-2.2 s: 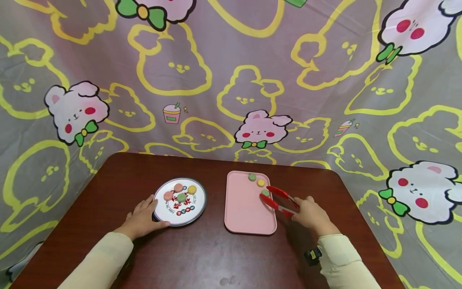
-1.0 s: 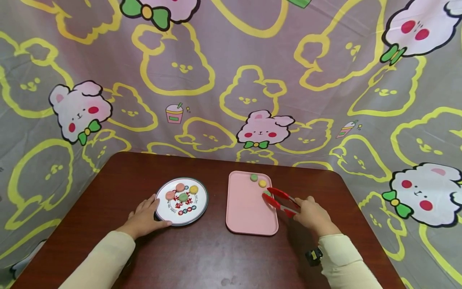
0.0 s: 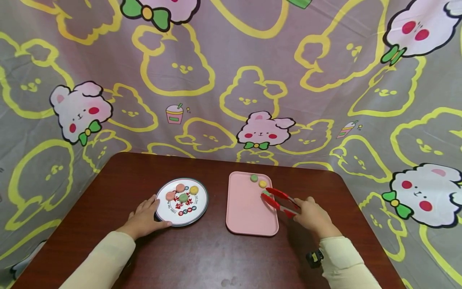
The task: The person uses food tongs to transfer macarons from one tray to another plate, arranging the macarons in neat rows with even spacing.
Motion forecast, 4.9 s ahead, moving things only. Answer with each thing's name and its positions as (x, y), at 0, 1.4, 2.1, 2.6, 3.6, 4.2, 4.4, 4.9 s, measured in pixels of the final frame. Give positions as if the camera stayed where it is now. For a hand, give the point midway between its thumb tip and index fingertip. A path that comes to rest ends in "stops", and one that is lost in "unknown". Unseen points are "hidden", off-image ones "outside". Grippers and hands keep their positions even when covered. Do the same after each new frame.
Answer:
red and steel food tongs: (281, 201) (271, 198) (262, 197) (255, 196) (240, 194) (232, 193) (230, 194) (224, 195)
green macaron: (266, 192) (254, 189) (245, 187) (238, 186) (221, 185) (212, 185) (210, 186) (204, 187)
right hand: (295, 210) (284, 208) (276, 206) (269, 204) (253, 203) (244, 203) (242, 203) (236, 204)

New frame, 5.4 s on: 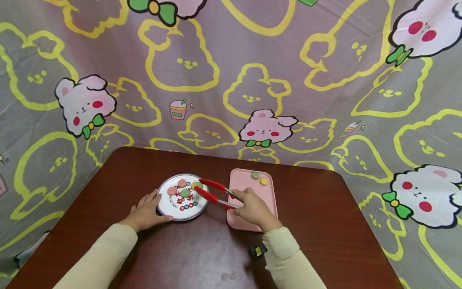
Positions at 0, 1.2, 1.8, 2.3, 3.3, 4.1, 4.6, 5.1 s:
red and steel food tongs: (219, 193) (202, 200) (196, 203) (192, 204) (188, 205) stops
green macaron: (199, 185) (181, 194) (174, 198) (171, 200) (168, 201) stops
right hand: (231, 202) (215, 206) (210, 209) (205, 209) (201, 211) (197, 211) stops

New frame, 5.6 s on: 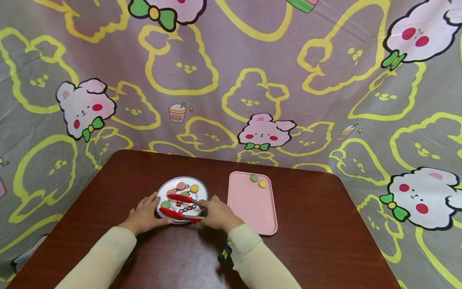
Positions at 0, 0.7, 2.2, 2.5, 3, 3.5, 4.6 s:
red and steel food tongs: (186, 207) (192, 204) (220, 201) (227, 201) (235, 201) (243, 200) (258, 197)
right hand: (198, 213) (207, 210) (234, 208) (242, 208) (250, 209) (256, 209) (272, 206)

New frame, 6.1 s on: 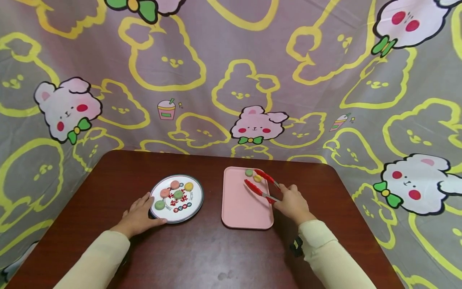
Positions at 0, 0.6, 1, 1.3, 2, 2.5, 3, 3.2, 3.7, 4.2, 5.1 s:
red and steel food tongs: (265, 186) (267, 185) (270, 185) (271, 186) (271, 185) (270, 185) (269, 186) (267, 186) (265, 187) (263, 187) (253, 191)
yellow macaron: (258, 178) (258, 178) (258, 178) (258, 178) (258, 177) (256, 176) (255, 176) (254, 176) (250, 176) (246, 175) (237, 178)
right hand: (278, 195) (280, 195) (282, 194) (282, 195) (283, 194) (282, 193) (280, 194) (280, 195) (277, 196) (275, 197) (265, 199)

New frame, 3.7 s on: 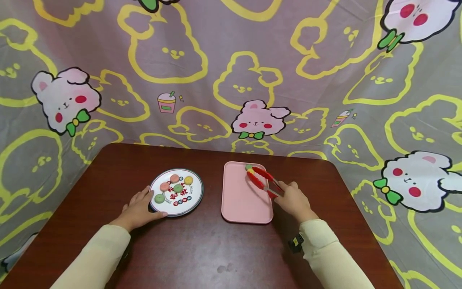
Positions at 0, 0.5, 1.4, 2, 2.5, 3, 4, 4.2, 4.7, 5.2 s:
red and steel food tongs: (266, 182) (263, 183) (254, 186) (244, 188) (238, 191) (231, 192) (220, 195) (217, 195) (213, 196) (208, 196)
yellow macaron: (250, 171) (247, 170) (237, 173) (226, 176) (218, 179) (211, 182) (199, 187) (196, 187) (192, 189) (187, 189)
right hand: (277, 191) (275, 193) (265, 195) (255, 198) (249, 200) (243, 201) (232, 202) (229, 203) (224, 202) (221, 201)

